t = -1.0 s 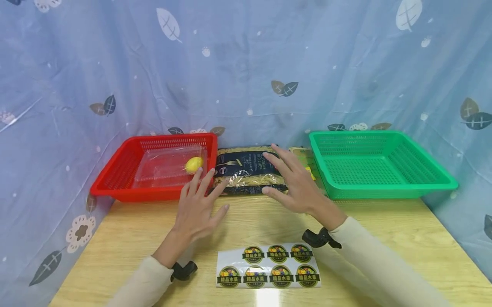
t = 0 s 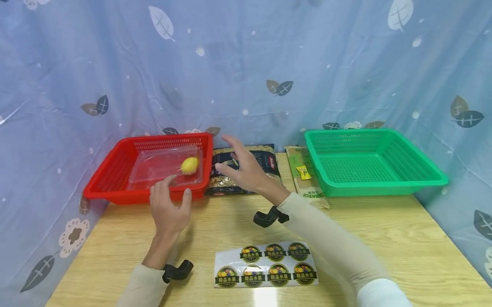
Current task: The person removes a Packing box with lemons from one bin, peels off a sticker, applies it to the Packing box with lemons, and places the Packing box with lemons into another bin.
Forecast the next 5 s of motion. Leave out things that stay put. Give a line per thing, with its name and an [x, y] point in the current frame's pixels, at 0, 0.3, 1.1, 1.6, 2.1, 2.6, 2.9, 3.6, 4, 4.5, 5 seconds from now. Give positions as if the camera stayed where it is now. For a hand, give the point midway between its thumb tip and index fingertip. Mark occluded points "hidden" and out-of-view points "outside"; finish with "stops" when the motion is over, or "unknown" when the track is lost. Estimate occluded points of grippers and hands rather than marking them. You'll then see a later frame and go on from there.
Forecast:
clear plastic box with a lemon: [166, 165] [166, 165] [166, 165] [165, 167] [160, 167] [156, 166] [154, 163] [155, 155] [165, 152] [187, 156] [211, 163]
left hand: [181, 184] [165, 191] [149, 193] [145, 190] [145, 192] [145, 190] [145, 191] stops
right hand: [219, 149] [205, 144] [184, 145] [183, 150] [187, 159] [180, 162] [181, 159] [189, 146] [204, 141] [230, 145] [255, 152]

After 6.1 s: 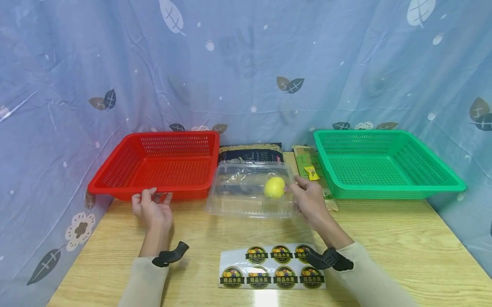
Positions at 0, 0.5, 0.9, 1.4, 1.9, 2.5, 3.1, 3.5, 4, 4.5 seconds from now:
clear plastic box with a lemon: [252, 189] [255, 199] [257, 204] [259, 207] stops
left hand: [150, 191] [150, 191] [150, 190] [147, 191] [148, 201] [192, 229] [238, 264] [239, 265] stops
right hand: [292, 181] [296, 189] [296, 194] [298, 196] [303, 195] [308, 212] [268, 265] [256, 266] [257, 263] [256, 261]

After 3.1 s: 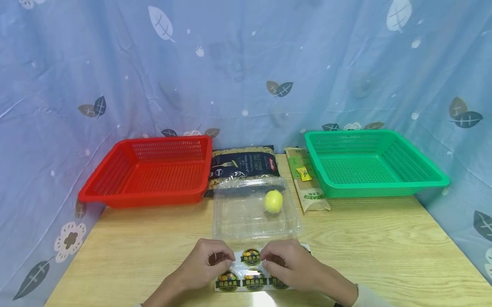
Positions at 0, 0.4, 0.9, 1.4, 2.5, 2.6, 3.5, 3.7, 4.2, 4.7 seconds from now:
round black and gold fruit sticker: [251, 258] [251, 258] [250, 259] [251, 259] [249, 264] [249, 263] [260, 215] [258, 208] [257, 197] [256, 201]
left hand: [233, 267] [234, 268] [235, 270] [234, 271] [235, 269] [235, 268] [231, 260] [229, 246] [217, 208] [218, 205]
right hand: [263, 266] [251, 268] [253, 265] [251, 263] [255, 264] [255, 264] [263, 213] [263, 205] [259, 193] [257, 196]

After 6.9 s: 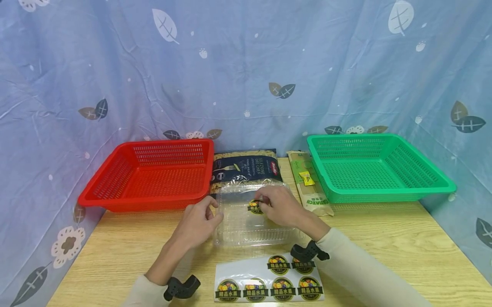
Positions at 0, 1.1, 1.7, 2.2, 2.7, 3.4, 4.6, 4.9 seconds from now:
clear plastic box with a lemon: [257, 213] [257, 213] [257, 213] [257, 213] [258, 214] [267, 214] [301, 176] [318, 165]
round black and gold fruit sticker: [258, 207] [257, 206] [257, 206] [257, 206] [258, 206] [266, 205] [297, 167] [309, 154]
left hand: [221, 213] [218, 209] [218, 209] [222, 209] [222, 209] [229, 209] [258, 172] [271, 162]
right hand: [258, 203] [289, 185] [344, 173] [394, 173] [413, 184] [408, 194] stops

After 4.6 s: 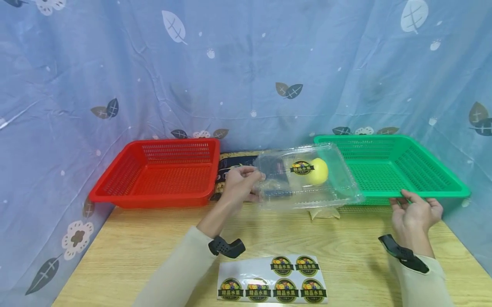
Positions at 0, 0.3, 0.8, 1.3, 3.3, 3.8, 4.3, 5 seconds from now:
clear plastic box with a lemon: [306, 177] [323, 166] [353, 148] [374, 143] [374, 173] stops
round black and gold fruit sticker: [302, 168] [315, 155] [341, 137] [369, 133] [372, 167] stops
left hand: [262, 172] [276, 162] [305, 151] [332, 146] [347, 166] [327, 157] [304, 150] unknown

